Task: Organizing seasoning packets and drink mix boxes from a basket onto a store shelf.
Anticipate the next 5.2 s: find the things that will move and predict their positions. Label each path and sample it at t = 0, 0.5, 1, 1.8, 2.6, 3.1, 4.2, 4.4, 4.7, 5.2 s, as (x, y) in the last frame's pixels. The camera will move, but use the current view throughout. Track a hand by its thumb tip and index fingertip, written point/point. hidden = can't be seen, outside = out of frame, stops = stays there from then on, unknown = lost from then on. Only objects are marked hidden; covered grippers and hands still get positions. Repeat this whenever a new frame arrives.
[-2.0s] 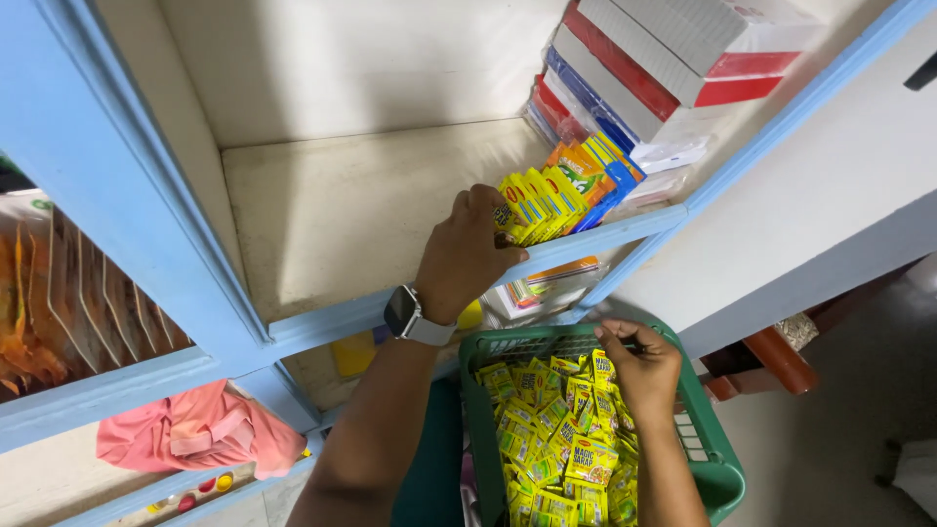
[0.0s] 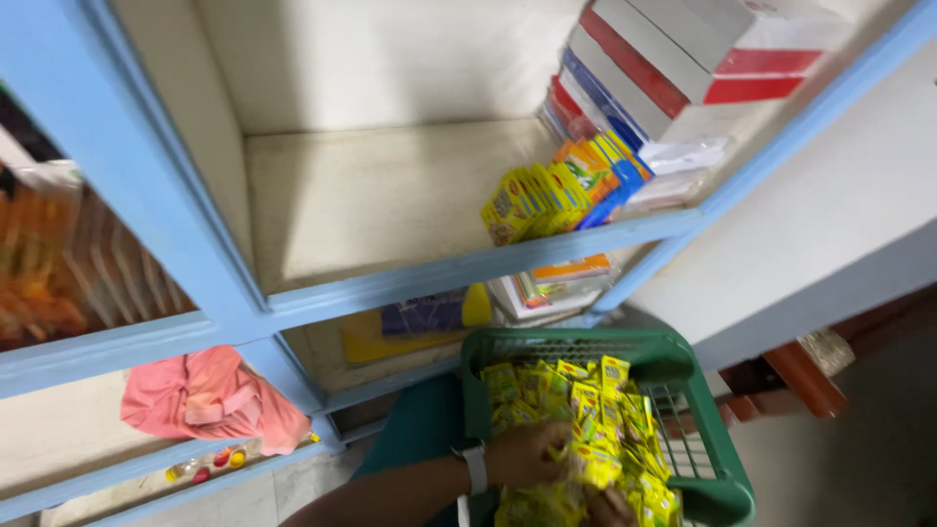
yellow seasoning packet: (590, 465) (600, 372) (538, 218) (517, 204) (521, 205) (514, 211) stops
yellow seasoning packet: hidden hidden hidden hidden hidden hidden hidden hidden (562, 445) (592, 337)
left hand: (567, 476)/(573, 442) (583, 376)/(576, 342) (527, 279)/(523, 224) (535, 238)/(509, 186) (532, 246)/(513, 170) (533, 251)/(508, 171) (533, 468)/(538, 457) (541, 474)/(541, 464) (543, 448)/(553, 429) (598, 386)/(577, 319)
right hand: (594, 508)/(595, 499) (604, 409)/(610, 397) (576, 239)/(583, 224) (532, 195)/(542, 186) (562, 229)/(572, 207) (556, 273)/(568, 245) (541, 453)/(556, 433) (539, 454)/(545, 439) (581, 461)/(580, 459) (583, 382)/(593, 379)

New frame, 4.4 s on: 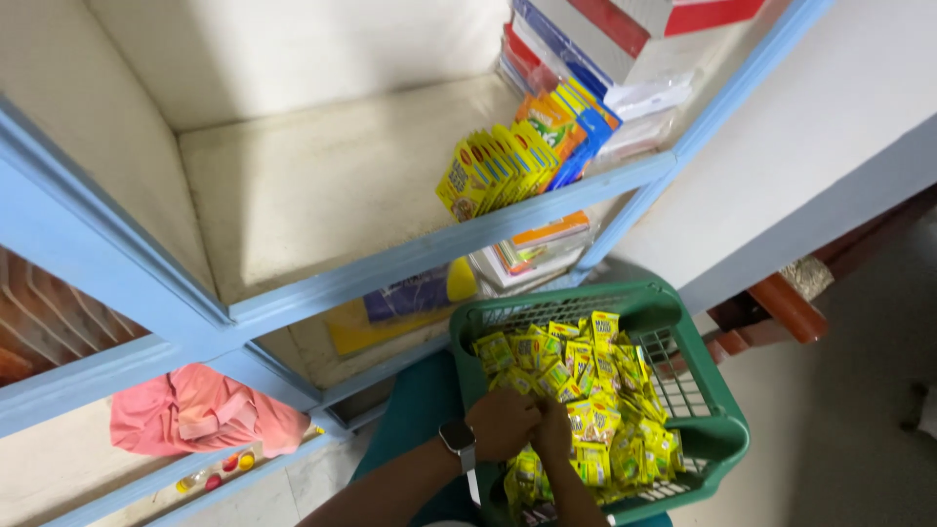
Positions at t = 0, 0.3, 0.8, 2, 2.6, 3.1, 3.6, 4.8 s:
stack of yellow Magic Sarap packets: (502, 165) (502, 165) (502, 165) (502, 165) (502, 165) (502, 165) (502, 165) (503, 191)
yellow seasoning packet: hidden (549, 403) (559, 300) (466, 143) (455, 170) (453, 180) (458, 186) hidden
left hand: (532, 434)/(531, 424) (531, 409)/(538, 390) (568, 351)/(540, 286) (467, 198)/(443, 75) (462, 212)/(430, 119) (472, 228)/(443, 131) (476, 233)/(436, 139) (529, 168)/(541, 96)
right hand: (531, 413)/(534, 397) (570, 415)/(569, 412) (558, 344)/(566, 341) (486, 174)/(490, 180) (503, 201)/(505, 194) (515, 215)/(517, 208) (548, 231)/(551, 226) unknown

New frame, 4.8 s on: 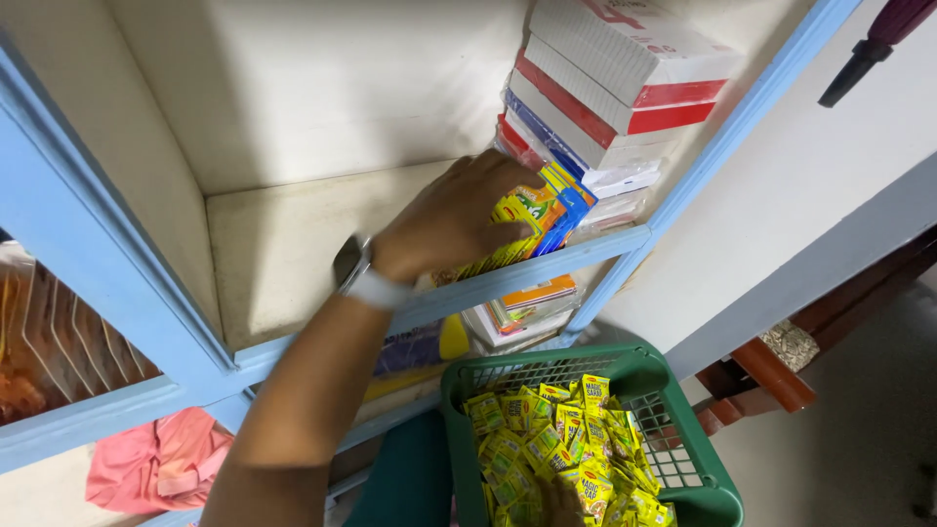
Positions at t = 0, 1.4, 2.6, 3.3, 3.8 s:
stack of yellow Magic Sarap packets: (495, 252) (479, 237) (391, 179) (387, 181) (387, 189)
left hand: (516, 233)/(525, 176) (444, 272)/(493, 209) (403, 211)/(368, 157) (381, 227)/(375, 194) (374, 236)/(368, 202)

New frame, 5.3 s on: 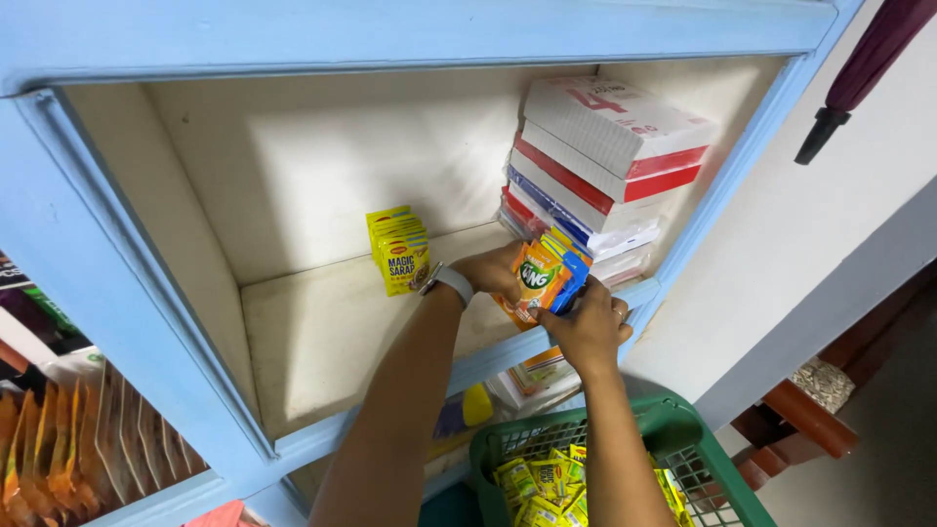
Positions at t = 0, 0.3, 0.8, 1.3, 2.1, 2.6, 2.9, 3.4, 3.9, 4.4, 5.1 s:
bunch of Tang drink mix packets: (546, 275) (523, 265) (516, 238) (511, 217) (507, 214) (505, 215) (511, 215) (512, 211) (512, 210) (511, 209) (483, 206)
left hand: (517, 302)/(534, 254) (506, 298)/(506, 248) (507, 267)/(477, 209) (521, 243)/(471, 203) (517, 242)/(467, 204) (520, 250)/(465, 207) (520, 240)/(465, 208) (516, 234)/(471, 213) (520, 230)/(472, 218) (526, 232)/(469, 213) (403, 226)/(361, 206)
right hand: (535, 319)/(580, 281) (527, 295)/(549, 253) (522, 265)/(522, 236) (520, 242)/(536, 228) (516, 250)/(520, 217) (515, 255)/(509, 217) (521, 243)/(535, 217) (512, 234)/(523, 215) (530, 220)/(521, 225) (558, 212)/(520, 219) (432, 274)/(448, 228)

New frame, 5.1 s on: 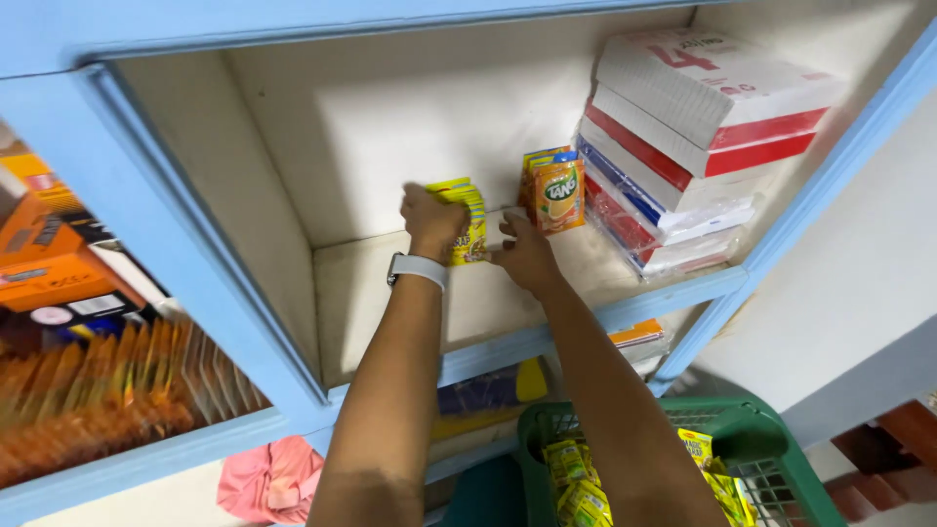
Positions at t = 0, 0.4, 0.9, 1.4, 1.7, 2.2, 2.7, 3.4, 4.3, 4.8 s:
stack of yellow Magic Sarap packets: (460, 220) (455, 229) (481, 218) (487, 213) (494, 216) (496, 214) (497, 221) (501, 215) stops
left hand: (461, 211)/(422, 191) (460, 258)/(424, 226) (487, 247)/(453, 216) (507, 242)/(451, 209) (511, 247)/(456, 213) (517, 245)/(452, 213) (496, 249)/(448, 218) (506, 255)/(466, 223) (518, 241)/(477, 176) (603, 513)/(613, 492)
right hand: (488, 258)/(506, 213) (461, 265)/(464, 209) (492, 245)/(494, 211) (517, 235)/(531, 212) (525, 239)/(535, 219) (526, 231)/(552, 206) (521, 247)/(530, 224) (518, 246)/(535, 219) (630, 351)/(640, 335) outside

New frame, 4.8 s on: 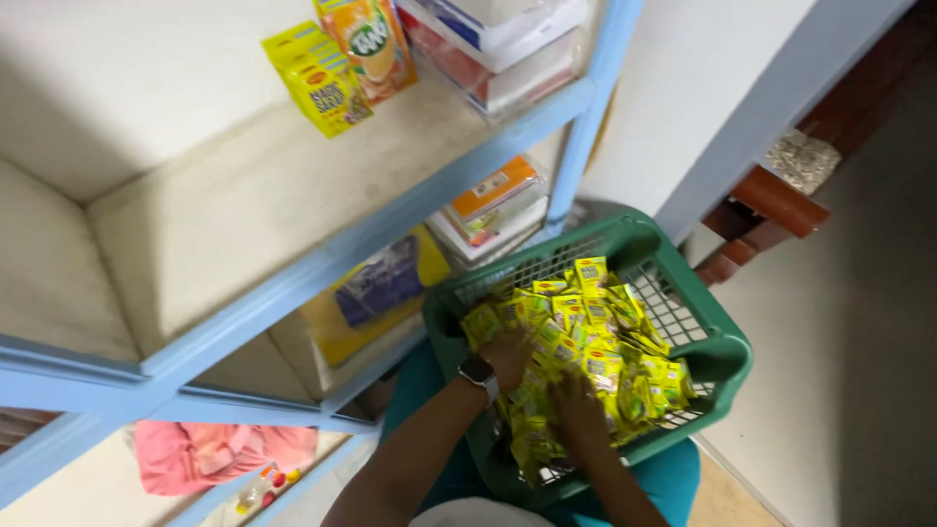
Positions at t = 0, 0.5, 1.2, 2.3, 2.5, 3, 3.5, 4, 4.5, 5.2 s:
yellow seasoning packet: hidden hidden (549, 387) (400, 65) (348, 103) (338, 96) (337, 91) (335, 105) (320, 87) (299, 108)
left hand: (528, 366)/(535, 345) (526, 396)/(530, 383) (527, 414)/(530, 403) (398, 83)/(396, 68) (363, 116)/(347, 87) (350, 112)/(318, 83) (352, 114)/(309, 75) (338, 114)/(306, 85) (358, 113)/(287, 70) (430, 114)/(421, 103)
right hand: (552, 430)/(549, 385) (553, 402)/(554, 383) (556, 385)/(564, 353) (452, 85)/(477, 48) (384, 116)/(400, 83) (366, 123)/(384, 91) (380, 120)/(392, 89) (373, 122)/(388, 93) (376, 114)/(387, 89) (556, 277)/(570, 272)

